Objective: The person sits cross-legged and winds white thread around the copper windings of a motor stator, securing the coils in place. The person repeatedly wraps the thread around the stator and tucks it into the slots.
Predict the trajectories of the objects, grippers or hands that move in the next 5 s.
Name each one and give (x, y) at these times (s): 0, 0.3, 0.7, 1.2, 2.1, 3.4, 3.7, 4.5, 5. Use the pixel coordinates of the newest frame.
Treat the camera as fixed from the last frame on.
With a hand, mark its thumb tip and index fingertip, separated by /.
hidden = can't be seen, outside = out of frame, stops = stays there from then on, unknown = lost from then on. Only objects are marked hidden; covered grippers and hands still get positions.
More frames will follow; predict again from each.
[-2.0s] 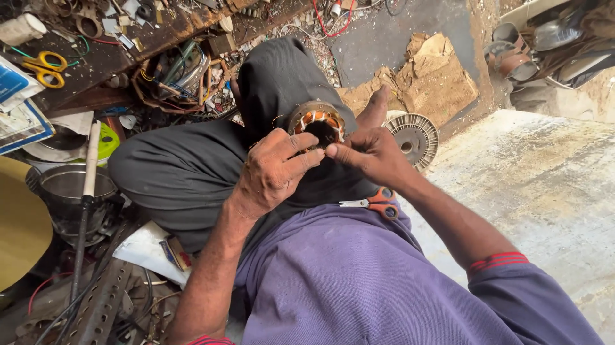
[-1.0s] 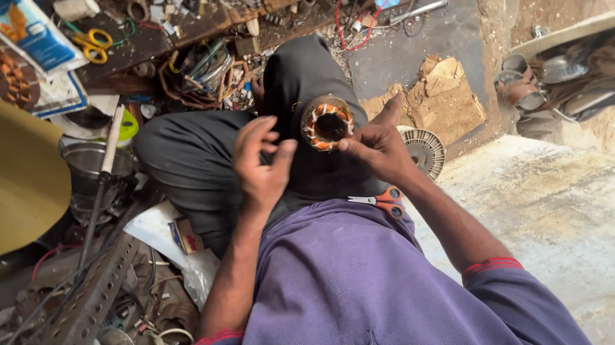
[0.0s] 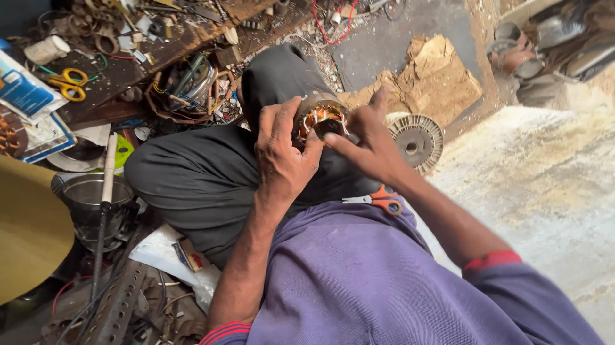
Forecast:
white binding thread: hidden hidden hidden hidden hidden (327, 168) (329, 185) (222, 193) (318, 171)
left hand: (312, 132)/(297, 98) (306, 123)/(298, 93) (306, 128)/(299, 93) (318, 150)/(318, 133) (322, 139)/(309, 136) (319, 203)/(314, 157) (328, 206)/(344, 174) (118, 232)/(101, 225) (298, 194)/(297, 197)
right hand: (331, 140)/(351, 129) (328, 137)/(338, 119) (328, 151)/(317, 115) (327, 130)/(321, 139) (325, 129)/(324, 138) (334, 123)/(326, 142) (335, 122)/(329, 143) (331, 146)/(321, 147) (327, 179)/(319, 166)

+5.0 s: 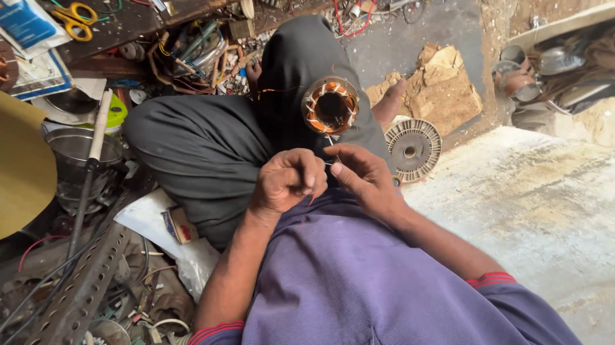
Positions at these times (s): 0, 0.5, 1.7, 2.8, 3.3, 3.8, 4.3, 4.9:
white binding thread: (329, 158) (331, 148) (333, 150) (328, 140) (331, 141) (340, 139) (341, 164) (344, 168)
left hand: (306, 177)/(305, 180) (298, 161)/(312, 159) (321, 157)/(319, 149) (310, 109)/(313, 101) (315, 112)/(321, 108) (330, 116)/(330, 103) (332, 148)/(331, 145) (327, 153)/(334, 150)
right hand: (335, 168)/(328, 154) (334, 181)/(325, 170) (337, 161)/(340, 158) (339, 158)/(340, 155) (340, 158)/(341, 154) (343, 161)/(341, 155) (352, 197)/(350, 182) (342, 139)/(349, 130)

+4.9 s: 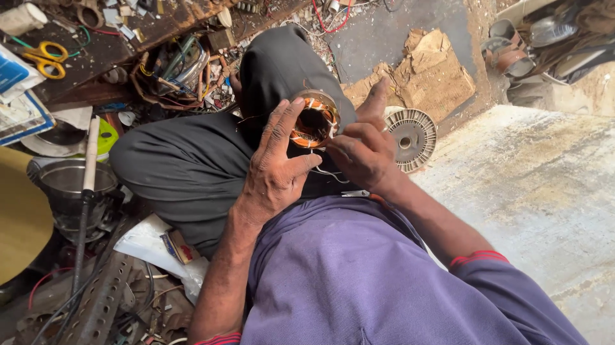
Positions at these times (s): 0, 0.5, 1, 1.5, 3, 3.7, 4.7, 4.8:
white binding thread: (329, 172) (329, 172) (329, 172) (329, 172) (373, 157) (346, 144) (313, 138) (312, 138)
left hand: (312, 163)/(318, 160) (310, 163)/(317, 162) (309, 163)/(316, 160) (311, 167)/(317, 164) (318, 165)/(324, 166) (318, 166)/(322, 163) (309, 152)/(311, 145) (308, 148)/(314, 143)
right hand: (325, 147)/(331, 138) (354, 104)/(360, 103) (366, 158)/(360, 141) (308, 68)/(311, 72) (456, 177)/(467, 185) (361, 157)/(365, 146) (316, 142)/(316, 132) (316, 143)/(313, 133)

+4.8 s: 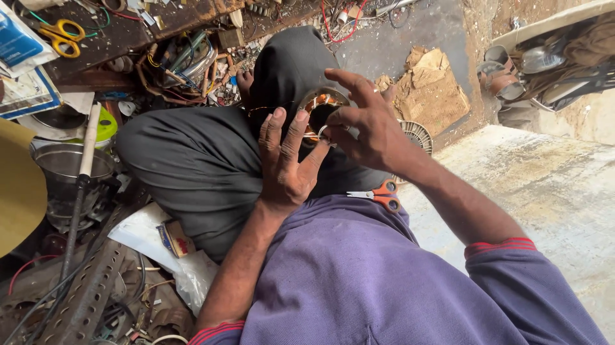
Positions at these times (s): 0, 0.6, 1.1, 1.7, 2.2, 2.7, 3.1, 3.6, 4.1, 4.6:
motor stator with copper windings: (322, 114) (322, 111) (323, 109) (328, 113) (344, 126) (346, 107) (349, 96) (345, 99) (336, 111) (336, 111)
white binding thread: (323, 132) (345, 141) (370, 150) (350, 149) (350, 147) (322, 61) stops
left hand: (320, 140)/(326, 135) (325, 139)/(322, 138) (327, 137)/(324, 135) (335, 143)/(328, 132) (332, 137)/(329, 127) (335, 132)/(334, 129) (342, 131)/(340, 114) (337, 139)/(336, 120) (325, 131)/(327, 127) (323, 135)/(322, 122)
right hand: (328, 136)/(326, 125) (350, 154)/(357, 145) (411, 185)/(412, 160) (389, 135)/(381, 142) (355, 151)/(346, 150) (348, 143)/(346, 139) (350, 138)/(353, 143) (347, 135)/(354, 143) (336, 142)/(346, 147) (338, 139)/(345, 146)

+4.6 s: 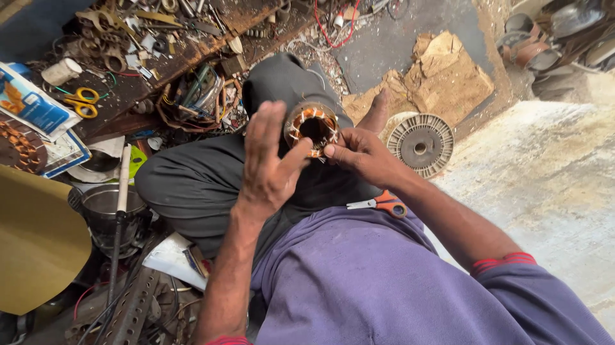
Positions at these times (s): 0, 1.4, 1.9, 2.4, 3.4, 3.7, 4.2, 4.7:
motor stator with copper windings: (313, 127) (305, 130) (305, 130) (305, 130) (310, 124) (297, 118) (289, 104) (289, 106)
white binding thread: (318, 79) (310, 178) (337, 165) (343, 163) (376, 191) (391, 188) (340, 215) (337, 218)
left hand: (307, 150)/(302, 140) (255, 196)/(264, 189) (299, 183)/(305, 181) (304, 187)/(300, 183) (294, 137)/(290, 134) (328, 172)/(317, 176) (313, 163)/(305, 171) (321, 173)/(310, 177)
right hand: (326, 150)/(335, 156) (324, 175)/(329, 157) (317, 190)/(317, 182) (316, 186)/(315, 176) (341, 168)/(348, 149) (349, 143)/(348, 141) (346, 135)/(340, 123) (342, 143)/(335, 130)

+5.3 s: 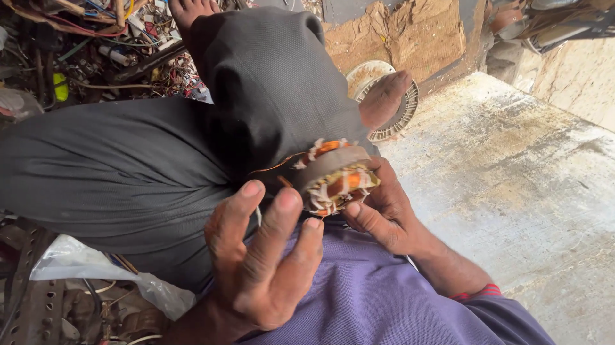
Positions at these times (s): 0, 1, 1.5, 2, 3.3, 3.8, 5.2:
motor stator with copper windings: (334, 177) (343, 175) (344, 179) (346, 175) (358, 184) (360, 182) (339, 162)
white binding thread: hidden hidden hidden (343, 207) (356, 230) (355, 225) (365, 245)
left hand: (314, 221)/(306, 220) (339, 201)/(324, 202) (343, 191)/(326, 207) (343, 195)/(319, 209) (355, 193)/(342, 195) (357, 196)/(337, 208) (346, 223)/(334, 229)
right hand: (353, 206)/(347, 157) (358, 207)/(352, 162) (355, 209)/(352, 163) (359, 215)/(364, 172) (361, 238)/(374, 236) (369, 212)/(382, 211) (372, 233)/(397, 230)

